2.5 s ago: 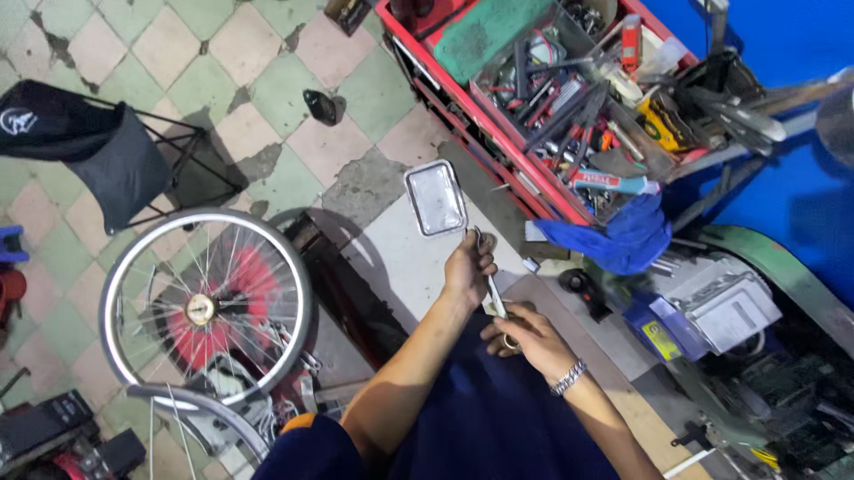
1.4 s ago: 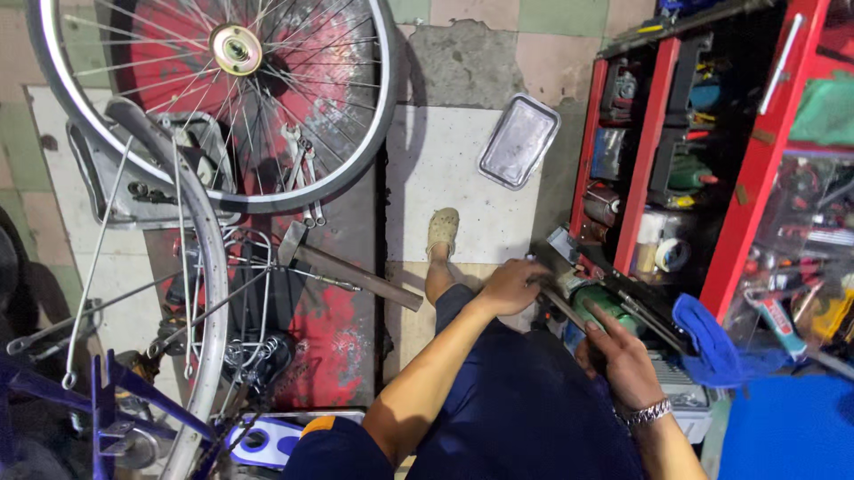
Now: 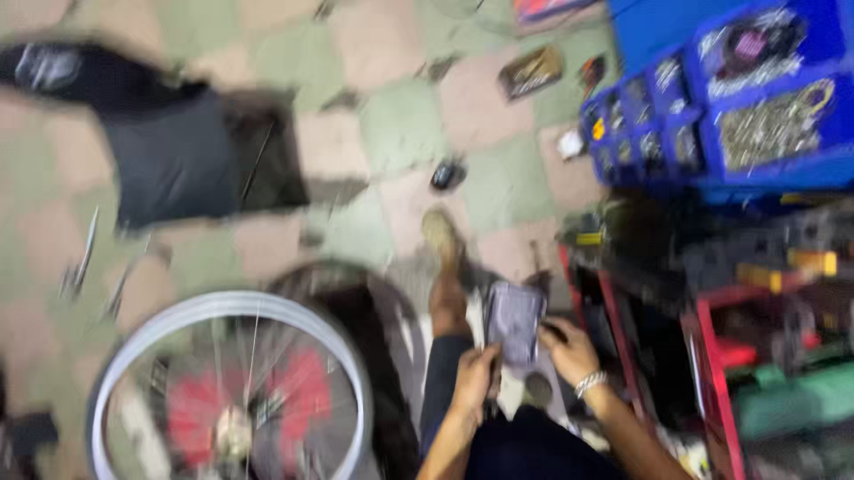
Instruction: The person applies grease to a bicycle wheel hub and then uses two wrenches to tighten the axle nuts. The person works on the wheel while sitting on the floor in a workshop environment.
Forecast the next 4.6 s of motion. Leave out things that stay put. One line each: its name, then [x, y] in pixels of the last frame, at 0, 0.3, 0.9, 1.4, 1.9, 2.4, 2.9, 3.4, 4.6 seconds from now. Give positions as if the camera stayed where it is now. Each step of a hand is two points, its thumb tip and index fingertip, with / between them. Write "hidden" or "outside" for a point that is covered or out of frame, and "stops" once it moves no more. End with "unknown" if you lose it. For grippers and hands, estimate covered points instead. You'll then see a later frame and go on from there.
larger silver combination wrench: hidden [457, 240] [486, 275] [482, 255] [424, 249] [251, 307] outside outside [321, 258]
open jar of yellow grease: [572, 143] [572, 143] [555, 151] [505, 174] [474, 161] [245, 172] [50, 341] outside [299, 289]
left hand: [500, 342]/[496, 362] [478, 239]/[473, 263] [498, 273]/[493, 294] [492, 252]/[490, 279] [439, 242]/[450, 268] [209, 180]/[159, 178] outside outside [308, 267]/[319, 262]
right hand: [533, 318]/[538, 307] [540, 202]/[559, 197] [532, 144]/[572, 130] [501, 143]/[516, 166] [487, 126]/[457, 140] [268, 134]/[261, 170] [68, 294]/[114, 311] outside [281, 288]/[314, 334]

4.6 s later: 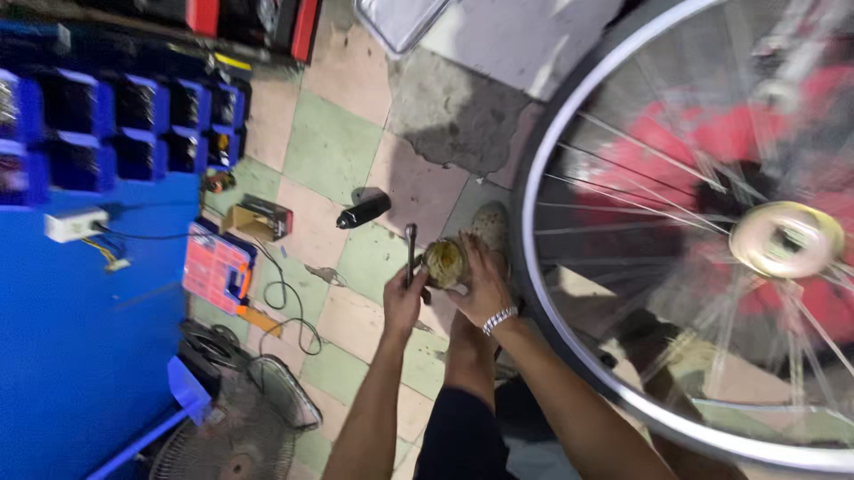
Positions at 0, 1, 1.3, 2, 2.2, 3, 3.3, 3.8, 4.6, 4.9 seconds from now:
bicycle wheel with brass-colored hub: [781, 240] [781, 240] [781, 240] [781, 240] [781, 240] [781, 240] [793, 234] [734, 302] [679, 333] [678, 368]
larger silver combination wrench: [410, 263] [439, 173] [510, 163] [492, 103] [491, 102] [502, 100] [522, 85] [475, 153] [468, 224] [570, 163]
open jar of yellow grease: [444, 263] [444, 220] [444, 220] [444, 220] [444, 220] [444, 220] hidden hidden hidden hidden
black folding chair: [547, 427] [547, 427] [543, 356] [529, 362] [527, 367] [547, 357] hidden hidden hidden hidden
left hand: [426, 268]/[425, 258] [450, 178]/[463, 176] [530, 174]/[532, 169] [502, 116]/[500, 107] [504, 111]/[504, 104] [514, 111]/[497, 91] [538, 95]/[517, 87] [506, 170]/[459, 149] [496, 230]/[463, 216] [578, 165]/[563, 149]
right hand: [435, 287]/[458, 216] [755, 403]/[771, 378] [543, 372]/[556, 356] [518, 384]/[532, 378] [526, 396]/[537, 392] [571, 401]/[573, 385] [597, 376]/[611, 356] [822, 431]/[853, 427] [805, 402]/outside [778, 376]/[829, 360]

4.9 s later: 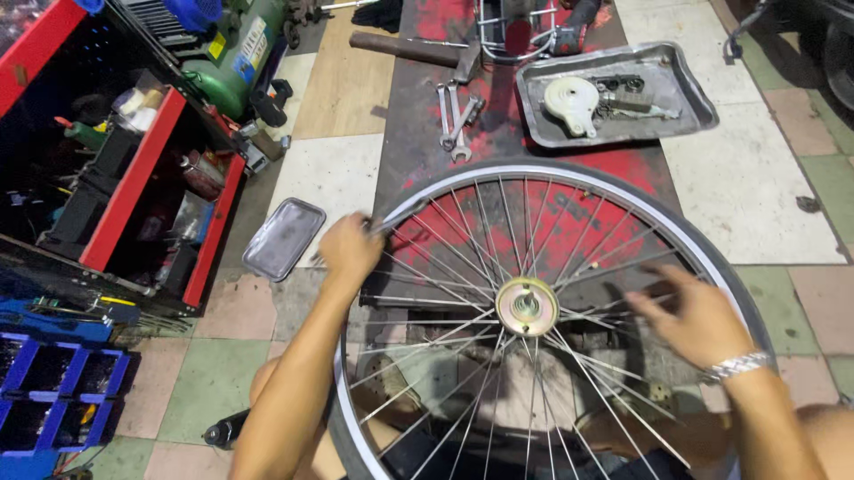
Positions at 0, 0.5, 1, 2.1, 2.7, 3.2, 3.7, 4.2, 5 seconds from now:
larger silver combination wrench: [378, 228] [436, 142] [419, 131] [554, 388] [557, 417] [594, 396] [610, 401] [601, 391] [551, 352]
smaller silver combination wrench: [462, 123] [462, 123] [379, 125] [537, 436] [535, 398] [442, 301] [467, 260] [462, 301] [470, 324]
left hand: [381, 224]/[369, 221] [460, 137]/[445, 131] [419, 135]/[408, 151] [545, 409]/[564, 414] [535, 383]/[548, 367] [454, 301]/[454, 292] [488, 286]/[486, 270] [501, 305]/[483, 291] [483, 324]/[470, 322]
right hand: [634, 303]/[651, 273] [590, 280]/[593, 266] [613, 250]/[615, 236] [542, 449]/[525, 448] [546, 447]/[543, 409] [584, 433]/[590, 396] [599, 432]/[602, 398] [593, 420]/[595, 391] [569, 404]/[562, 351]

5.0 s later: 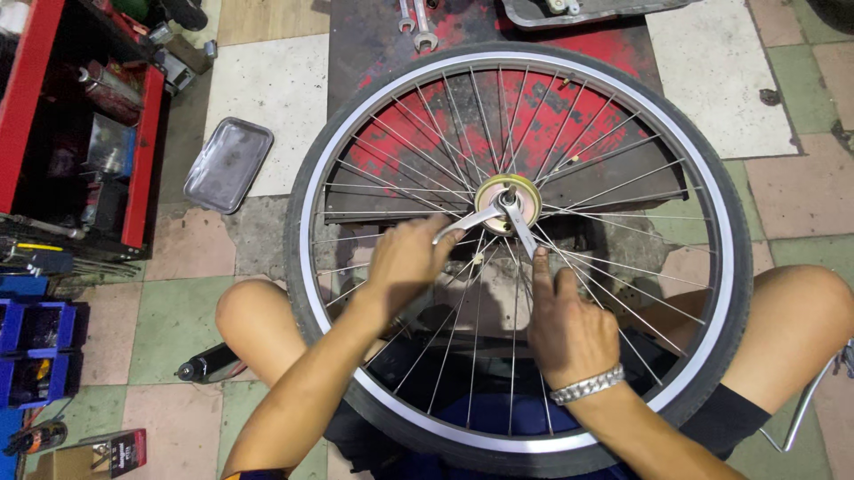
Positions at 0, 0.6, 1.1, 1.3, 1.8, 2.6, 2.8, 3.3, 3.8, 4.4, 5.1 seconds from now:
larger silver combination wrench: [531, 253] [524, 253] [545, 250] [554, 242] [567, 230] [579, 214] [580, 212] [560, 278] [526, 299] [543, 293] [528, 295]
smaller silver combination wrench: [447, 233] [484, 257] [478, 261] [473, 256] [471, 255] [499, 269] [500, 271] [488, 265] [485, 277] stops
left hand: [461, 230]/[446, 230] [492, 270]/[484, 256] [482, 267]/[482, 249] [479, 259]/[478, 239] [484, 256]/[488, 244] [509, 280]/[506, 301] [516, 282]/[512, 302] [488, 272]/[485, 299] [482, 285]/[489, 309] [479, 288]/[488, 301] [480, 279]/[489, 305]
right hand: [549, 302]/[542, 251] [530, 304]/[537, 253] [565, 298]/[552, 247] [577, 281]/[560, 245] [589, 260]/[572, 226] [595, 233]/[641, 225] [598, 228]/[631, 213] [553, 290]/[581, 318] [528, 301]/[519, 338] [546, 290]/[558, 332] [530, 301]/[523, 338]

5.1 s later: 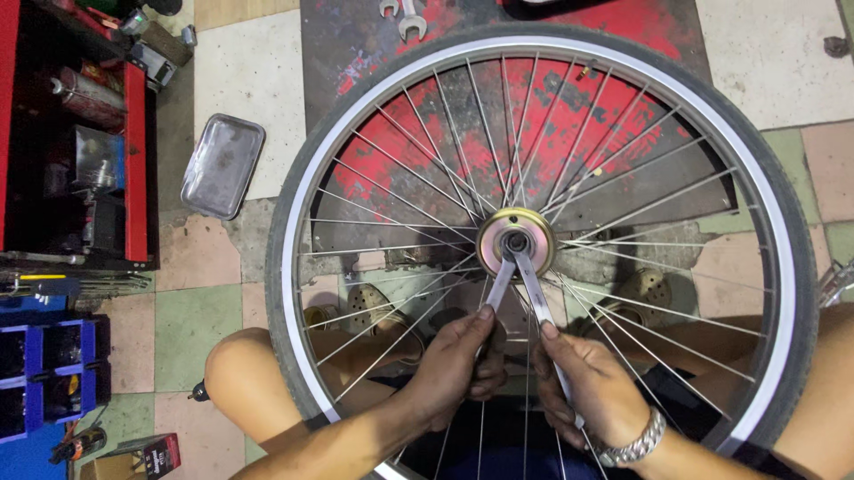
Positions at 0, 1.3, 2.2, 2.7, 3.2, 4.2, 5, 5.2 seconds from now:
larger silver combination wrench: [546, 327] [549, 323] [612, 321] [576, 326] [571, 326] [564, 315] [477, 281] [472, 284]
smaller silver combination wrench: [490, 307] [491, 305] [495, 307] [493, 304] [489, 305] [475, 296] [411, 216] [412, 215]
left hand: [490, 312]/[501, 342] [488, 312]/[492, 335] [496, 311]/[509, 333] [494, 306]/[500, 328] [489, 306]/[494, 330] [472, 301]/[476, 317] [330, 155]/[349, 172] [325, 159]/[342, 168]
right hand: [548, 334]/[541, 376] [554, 328]/[546, 368] [643, 343]/[587, 314] [570, 314]/[556, 270] [573, 317]/[564, 288] [578, 334]/[585, 371] [461, 293]/[444, 327] [486, 288]/[447, 334]

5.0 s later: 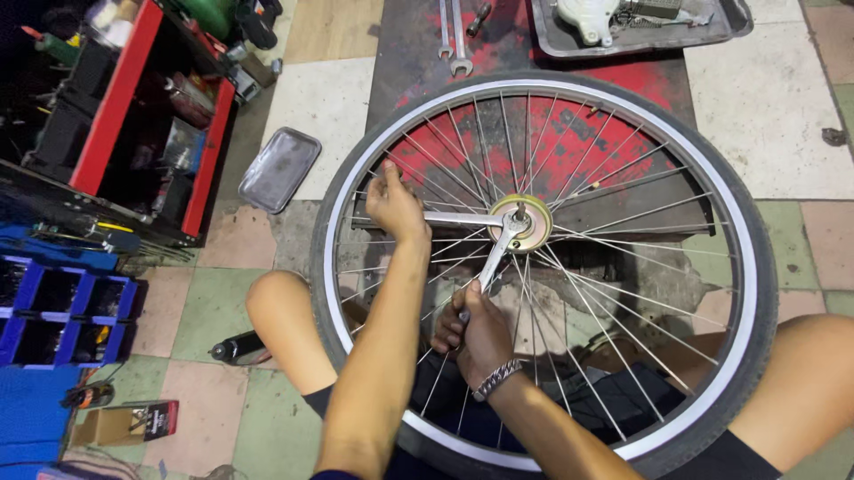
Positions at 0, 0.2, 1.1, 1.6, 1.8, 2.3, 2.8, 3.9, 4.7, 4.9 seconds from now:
larger silver combination wrench: [490, 271] [485, 272] [485, 277] [485, 278] [485, 277] [497, 279] [593, 322] [613, 244] [587, 268] [576, 266]
smaller silver combination wrench: [440, 217] [441, 216] [436, 221] [437, 219] [437, 220] [437, 216] [414, 142] [591, 281] [555, 287] [510, 293]
left hand: [385, 157]/[397, 174] [381, 158]/[392, 169] [388, 159]/[392, 168] [392, 160]/[395, 171] [391, 163]/[396, 175] [407, 136]/[404, 142] [383, 47]/[388, 65] [495, 226]/[489, 193] [519, 299]/[518, 301] [486, 326]/[488, 324]
right hand: [474, 280]/[456, 306] [496, 278]/[458, 310] [487, 283]/[463, 319] [490, 283]/[467, 321] [489, 282]/[466, 322] [511, 285]/[488, 327] [607, 349]/[595, 401] [604, 260]/[571, 282] [567, 273]/[540, 279] [540, 278]/[517, 273]

